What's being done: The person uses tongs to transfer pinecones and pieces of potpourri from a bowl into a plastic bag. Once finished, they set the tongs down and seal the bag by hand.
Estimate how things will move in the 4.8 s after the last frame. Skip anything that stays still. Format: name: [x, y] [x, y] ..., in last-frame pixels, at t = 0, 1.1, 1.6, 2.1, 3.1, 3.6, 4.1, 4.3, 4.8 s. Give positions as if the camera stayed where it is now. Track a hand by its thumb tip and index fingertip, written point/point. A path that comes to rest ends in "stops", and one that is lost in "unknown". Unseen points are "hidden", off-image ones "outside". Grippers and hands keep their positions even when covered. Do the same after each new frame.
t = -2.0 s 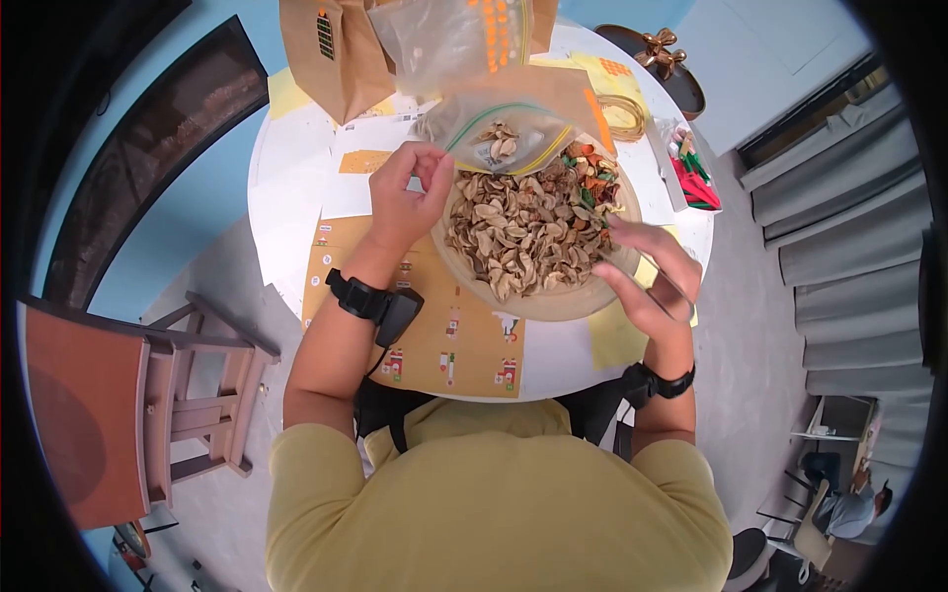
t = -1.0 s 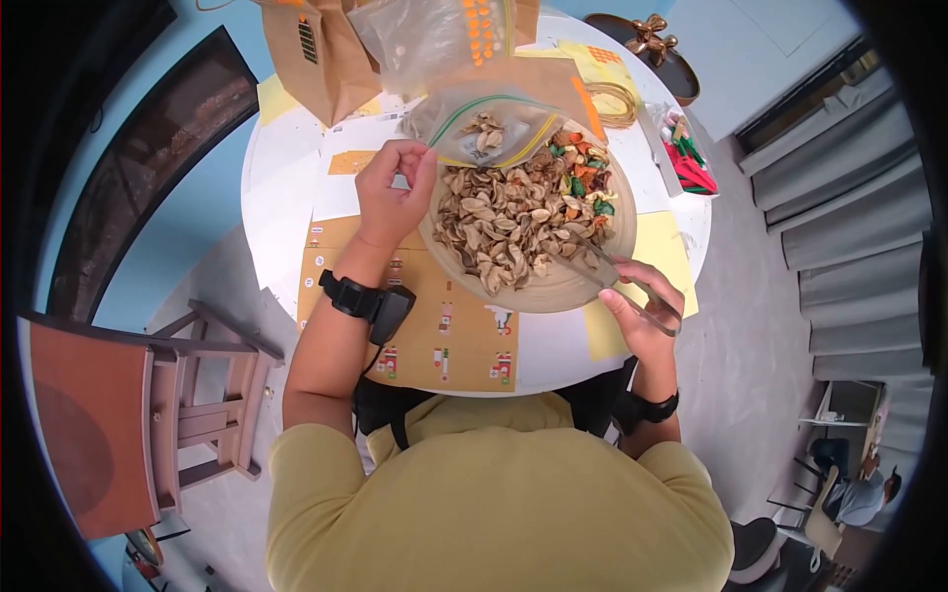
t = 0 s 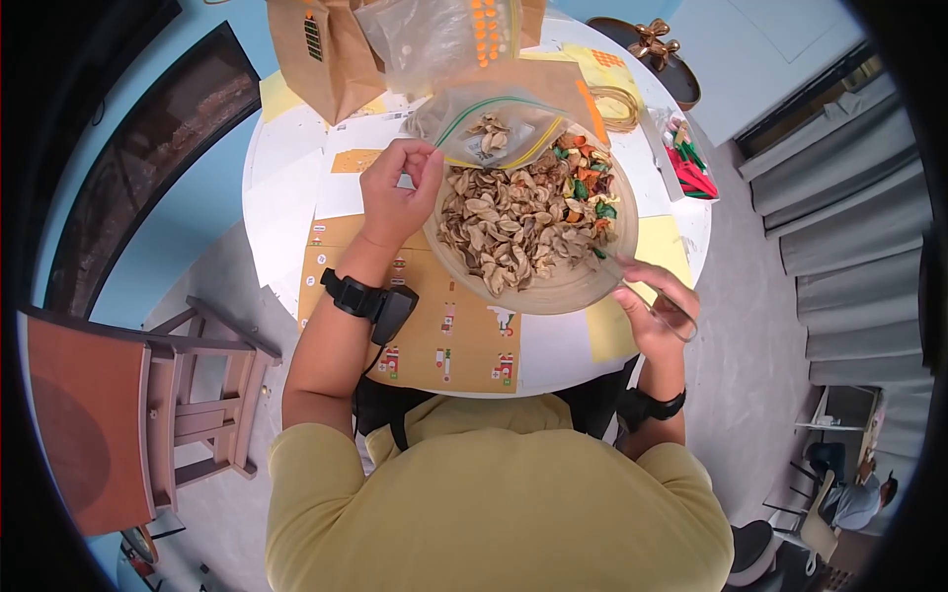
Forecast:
metal tongs: [640, 289] [615, 243] [635, 267] [651, 243] [660, 179] [653, 173] [643, 276] [635, 274] [655, 219]
right hand: [610, 290]/[626, 270] [587, 248]/[611, 231] [592, 292]/[604, 267] [606, 247]/[615, 230] [597, 171]/[609, 148] [589, 180]/[599, 161] [594, 278]/[607, 255] [592, 272]/[605, 257] [587, 204]/[601, 173]

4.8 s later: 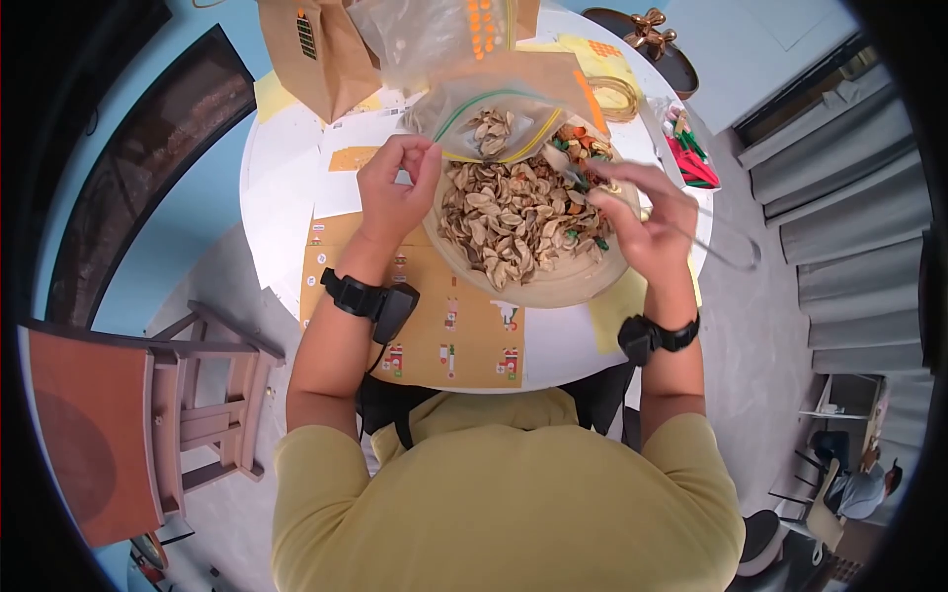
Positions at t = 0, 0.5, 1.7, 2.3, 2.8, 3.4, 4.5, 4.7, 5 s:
metal tongs: [659, 210] [675, 236] [690, 216] [656, 221] [644, 260] [650, 184] [657, 215] [657, 170] [632, 225]
right hand: [590, 195]/[603, 164] [621, 246]/[632, 226] [636, 221]/[648, 207] [607, 232]/[615, 221] [604, 260]/[608, 239] [574, 166]/[586, 133] [592, 196]/[602, 171] [585, 156]/[598, 129] [571, 227]/[581, 202]

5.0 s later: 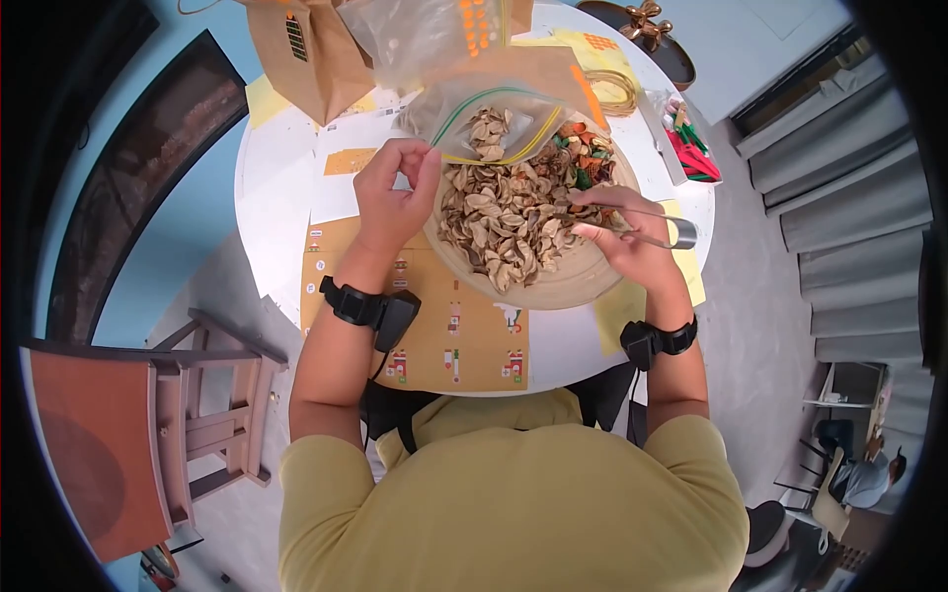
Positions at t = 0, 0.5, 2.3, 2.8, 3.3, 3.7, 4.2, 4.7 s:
metal tongs: [637, 225] [639, 234] [647, 140] [613, 228] [627, 224] [642, 201] [592, 228] [644, 201]
right hand: [575, 228]/[585, 202] [585, 227]/[591, 202] [575, 137]/[587, 108] [563, 242]/[564, 210] [575, 234]/[573, 206] [572, 191]/[578, 157] [547, 241]/[552, 211] [572, 206]/[576, 173]

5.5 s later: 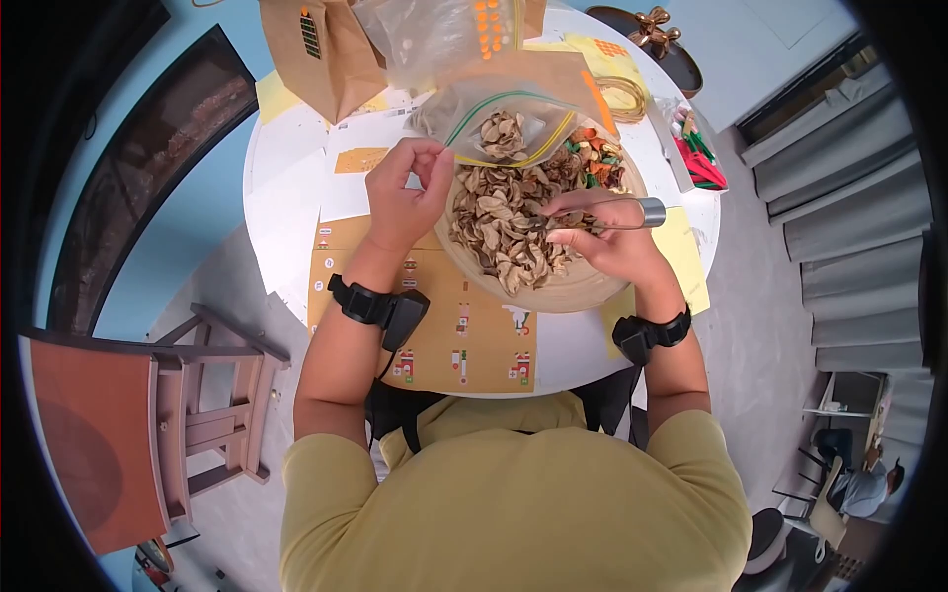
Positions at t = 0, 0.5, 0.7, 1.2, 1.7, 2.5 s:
metal tongs: [600, 218] [640, 201] [657, 187] [589, 173] [607, 156] [642, 136]
right hand: [550, 237]/[582, 227] [574, 208]/[579, 179] [577, 179]/[585, 148] [540, 201]/[547, 183] [544, 183]/[556, 173] [580, 158]/[587, 143]

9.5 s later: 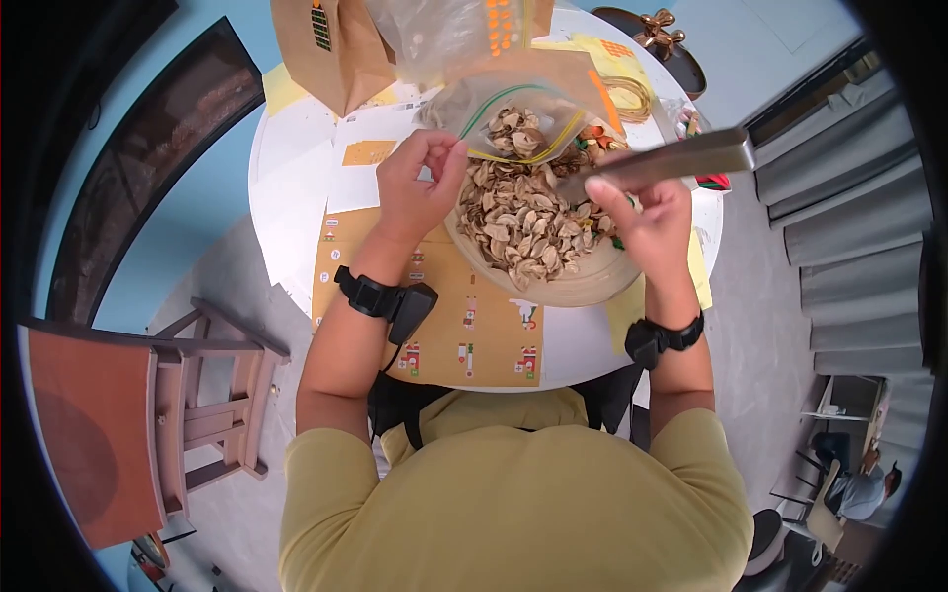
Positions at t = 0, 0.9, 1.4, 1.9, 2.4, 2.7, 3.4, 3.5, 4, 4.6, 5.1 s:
metal tongs: [655, 164] [697, 157] [706, 161] [702, 159] [704, 160] [703, 158] [702, 158] [699, 156] [680, 151] [660, 150] [684, 151]
clear zip bag with green and yellow seal: [508, 121] [521, 119] [537, 113] [512, 53] [534, 22] [558, 74] [551, 93] [547, 91] [540, 111] stops
left hand: [461, 145]/[454, 147] [455, 143]/[447, 139] [491, 132]/[494, 123] [475, 35]/[463, 27] outside [516, 74]/[502, 70] [523, 113]/[518, 62] [504, 95]/[487, 65] [492, 113]/[484, 113] [483, 113]/[477, 115] [488, 120]/[484, 115]
right hand: [588, 182]/[597, 162] [677, 142]/[676, 142] [683, 143]/[681, 143] [678, 143]/[677, 142] [681, 143]/[682, 143] [680, 142]/[679, 142] [680, 143]/[680, 145] [676, 143]/[676, 142] [641, 151]/[647, 140] [624, 164]/[631, 155] [657, 147]/[658, 143]

